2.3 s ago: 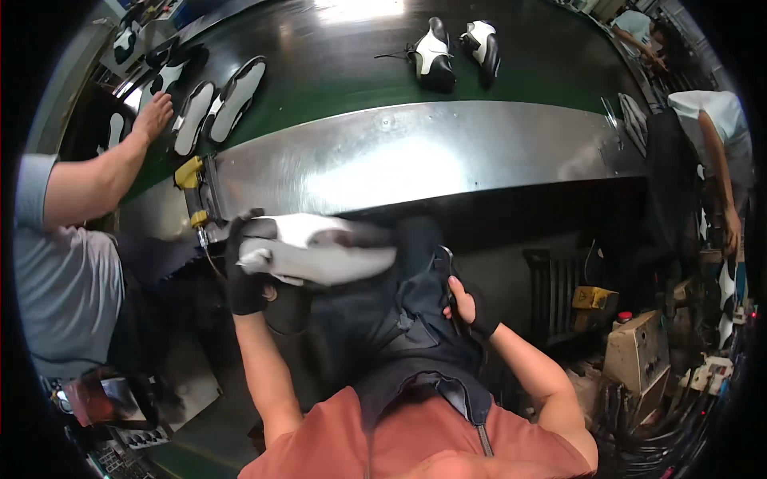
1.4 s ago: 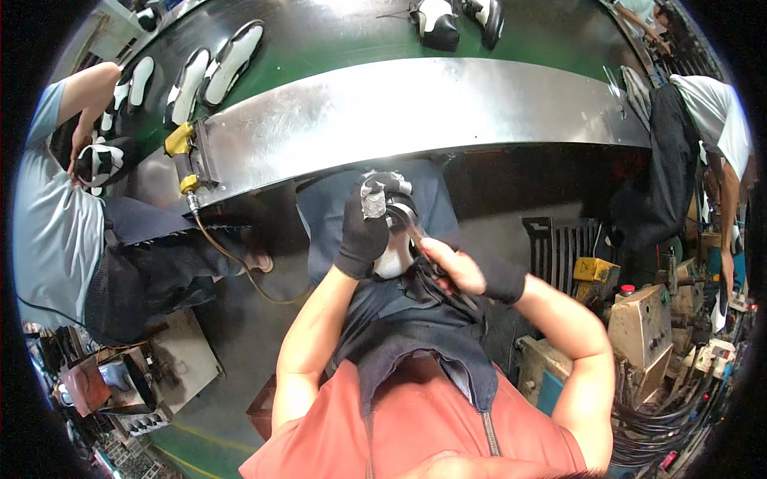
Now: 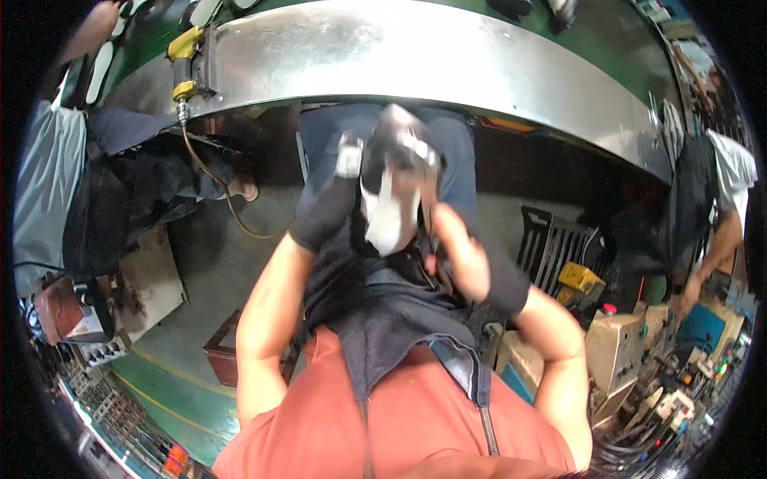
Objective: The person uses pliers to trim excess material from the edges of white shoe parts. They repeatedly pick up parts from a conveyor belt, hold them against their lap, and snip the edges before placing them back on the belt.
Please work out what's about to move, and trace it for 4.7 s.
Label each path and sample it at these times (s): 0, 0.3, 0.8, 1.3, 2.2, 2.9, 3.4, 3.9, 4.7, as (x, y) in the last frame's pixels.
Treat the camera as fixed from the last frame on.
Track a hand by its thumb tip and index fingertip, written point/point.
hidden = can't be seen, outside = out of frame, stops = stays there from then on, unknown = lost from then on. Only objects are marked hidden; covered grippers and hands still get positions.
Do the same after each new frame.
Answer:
metal lasting pliers: (429, 210) (431, 190) (416, 208) (444, 187) (390, 254) (436, 247) (448, 233) (403, 223) (391, 264)
black and white shoe: (393, 186) (398, 197) (403, 201) (396, 198) (403, 186) (406, 201) (418, 190) (407, 174) (409, 175)
left hand: (377, 169)/(388, 159) (390, 163)/(372, 142) (380, 226)/(384, 191) (396, 185)/(373, 151) (401, 232)/(385, 202) (383, 265)/(367, 214) (395, 221)/(391, 197) (396, 228)/(374, 191) (383, 197)/(389, 171)
right hand: (432, 217)/(420, 243) (438, 162)/(423, 198) (421, 218)/(435, 230) (457, 216)/(471, 225) (422, 273)/(435, 261) (453, 264)/(465, 261) (460, 252)/(461, 258) (420, 230)/(439, 227) (421, 268)/(427, 255)

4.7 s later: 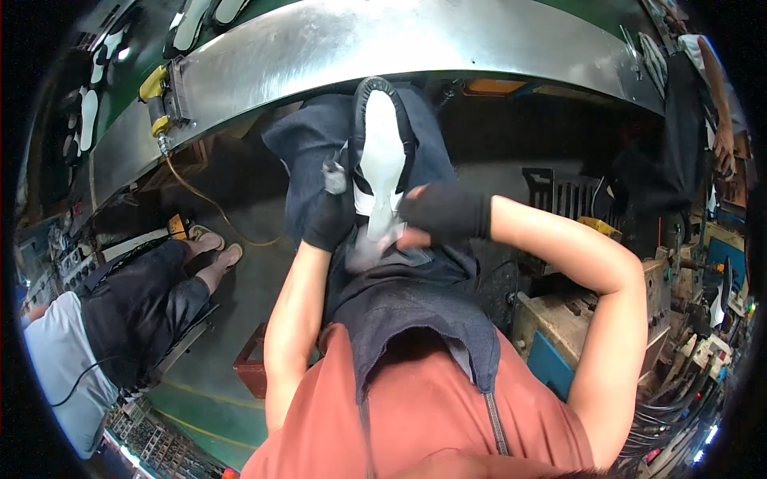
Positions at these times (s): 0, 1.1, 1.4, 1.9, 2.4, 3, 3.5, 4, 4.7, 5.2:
metal lasting pliers: (378, 243) (382, 267) (417, 167) (410, 158) (398, 170) (450, 221) (435, 168) (425, 169) (397, 197) (396, 189)
black and white shoe: (382, 156) (392, 158) (389, 161) (390, 151) (387, 164) (377, 137) outside outside (202, 2) (202, 2)
black and white shoe: hidden hidden hidden hidden hidden outside outside outside (371, 172) (364, 177)
left hand: (362, 182)/(363, 157) (375, 151)/(381, 138) (362, 142)/(386, 139) (390, 159)/(367, 138) (403, 202)/(371, 144) (387, 151)/(362, 113) outside (257, 16)/(258, 13) (350, 111)/(374, 117) (345, 132)/(368, 129)
right hand: (406, 241)/(413, 228) (413, 242)/(425, 218) (440, 183)/(452, 193) (441, 180)/(458, 165) (416, 207)/(436, 188) (457, 220)/(440, 236) (434, 154)/(428, 187) (429, 161)/(424, 168) (417, 209)/(392, 223) (419, 199)/(388, 220)

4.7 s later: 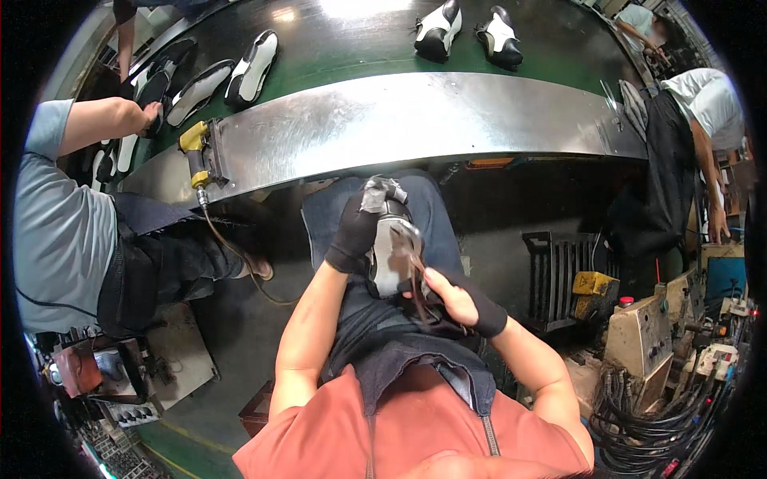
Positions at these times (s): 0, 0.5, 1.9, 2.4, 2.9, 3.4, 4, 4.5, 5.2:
metal lasting pliers: (415, 263) (414, 257) (398, 241) (415, 247) (447, 355) (424, 238) (433, 238) (449, 249) (422, 282)
black and white shoe: (393, 242) (388, 246) (387, 237) (389, 245) (407, 320) (399, 247) (407, 246) stops
left hand: (381, 192)/(398, 197) (377, 209)/(393, 206) (376, 203)/(395, 203) (370, 204)/(396, 205) (382, 282)/(383, 275) (381, 232)/(367, 219) (390, 271)/(388, 242) (409, 231)/(378, 210) (412, 297)/(391, 280)
right hand: (431, 273)/(410, 285) (433, 264)/(406, 282) (403, 264)/(399, 268) (416, 262)/(409, 280) (434, 361)/(435, 346) (431, 241)/(430, 268) (439, 240)/(435, 257) (459, 260)/(466, 269) (437, 290)/(447, 291)

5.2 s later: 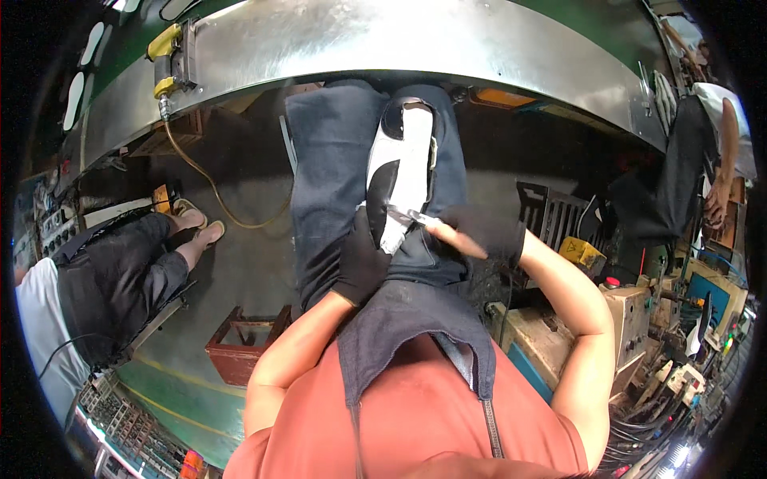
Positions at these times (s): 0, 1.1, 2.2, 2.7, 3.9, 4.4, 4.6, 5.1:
metal lasting pliers: (415, 218) (391, 253) (402, 198) (377, 229) (415, 209) (436, 183) (428, 160) (435, 211)
black and white shoe: (403, 171) (400, 164) (407, 149) (384, 144) (405, 142) (407, 156) (405, 162) outside
left hand: (399, 233)/(377, 210) (406, 228)/(379, 193) (395, 204)/(375, 170) (366, 181)/(369, 161) (397, 164)/(381, 134) (395, 165)/(386, 136) (407, 197)/(389, 141) outside
right hand: (432, 231)/(441, 233) (424, 259)/(433, 250) (427, 206)/(444, 193) (409, 226)/(412, 217) (442, 220)/(467, 211) (453, 203)/(459, 207) (442, 183)/(442, 196) (440, 206)/(422, 220)

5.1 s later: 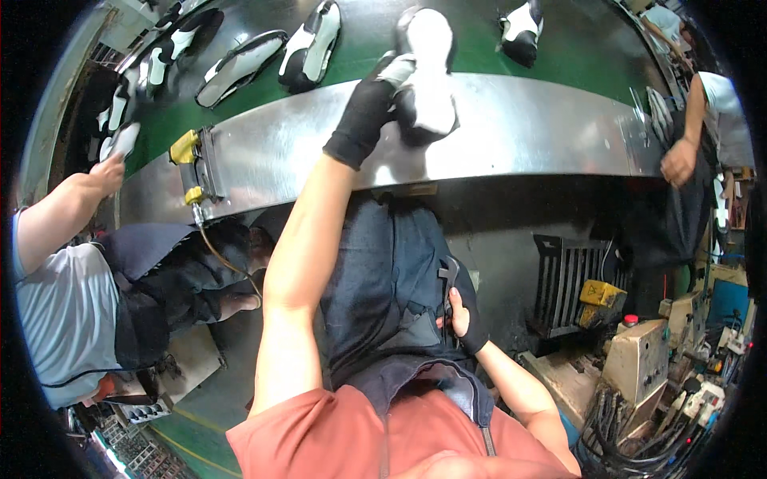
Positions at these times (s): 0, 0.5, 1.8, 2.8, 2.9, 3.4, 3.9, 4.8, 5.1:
metal lasting pliers: (449, 293) (442, 259) (420, 299) (403, 287) (412, 286) (395, 270) (405, 266) (434, 375) (430, 370)
black and white shoe: (425, 74) (321, 37) (256, 87) stops
black and white shoe: (521, 31) (521, 31) (396, 269) (388, 266) (395, 266) (392, 256) (394, 257) (400, 325) (401, 325)
left hand: (407, 86)/(417, 78) (319, 68)/(304, 63) (388, 247)/(403, 237) (354, 231)/(393, 230) (359, 228)/(395, 228) (377, 225)/(401, 227) (370, 231)/(405, 234) (385, 320)/(412, 308) (373, 294)/(393, 273)
right hand: (452, 290)/(439, 300) (444, 252)/(436, 262) (431, 290)/(418, 316) (418, 285)/(390, 297) (420, 285)/(403, 288) (400, 293)/(396, 286) (406, 293)/(403, 301) (424, 378)/(415, 361) (425, 370)/(422, 354)

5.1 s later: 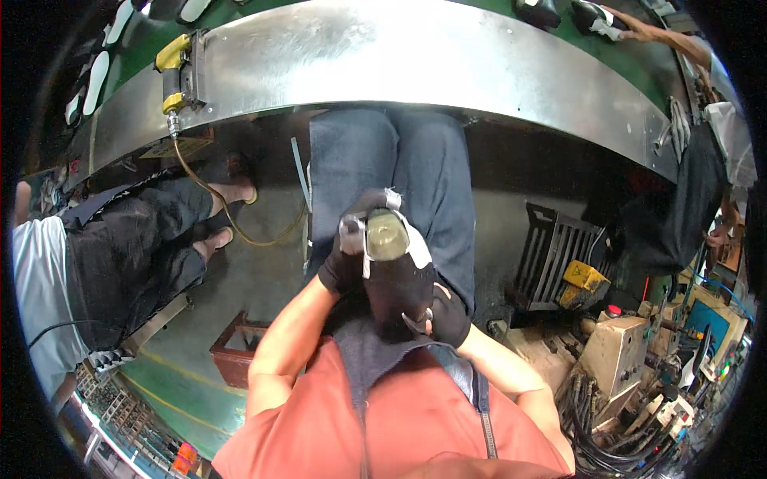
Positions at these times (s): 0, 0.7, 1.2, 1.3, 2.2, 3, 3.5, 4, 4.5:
metal lasting pliers: (419, 322) (442, 191) (421, 218) (421, 219) (447, 239) (497, 254) (418, 241) (408, 225) (398, 247)
black and white shoe: (395, 263) (410, 211) (410, 199) (410, 204) (412, 206) (390, 231) (431, 197) (400, 181) (397, 181)
left hand: (368, 220)/(392, 200) (395, 222)/(385, 193) (406, 235)/(394, 196) (401, 216)/(393, 187) (404, 242)/(403, 222) (364, 276)/(347, 226) (407, 251)/(389, 206) (385, 213)/(379, 191) (367, 202)/(370, 188)
right hand: (413, 320)/(412, 302) (448, 185)/(429, 211) (432, 236)/(443, 237) (433, 231)/(441, 231) (454, 251)/(453, 266) (497, 262)/(493, 273) (443, 256)/(461, 258) (436, 225)/(451, 207) (414, 272)/(421, 261)

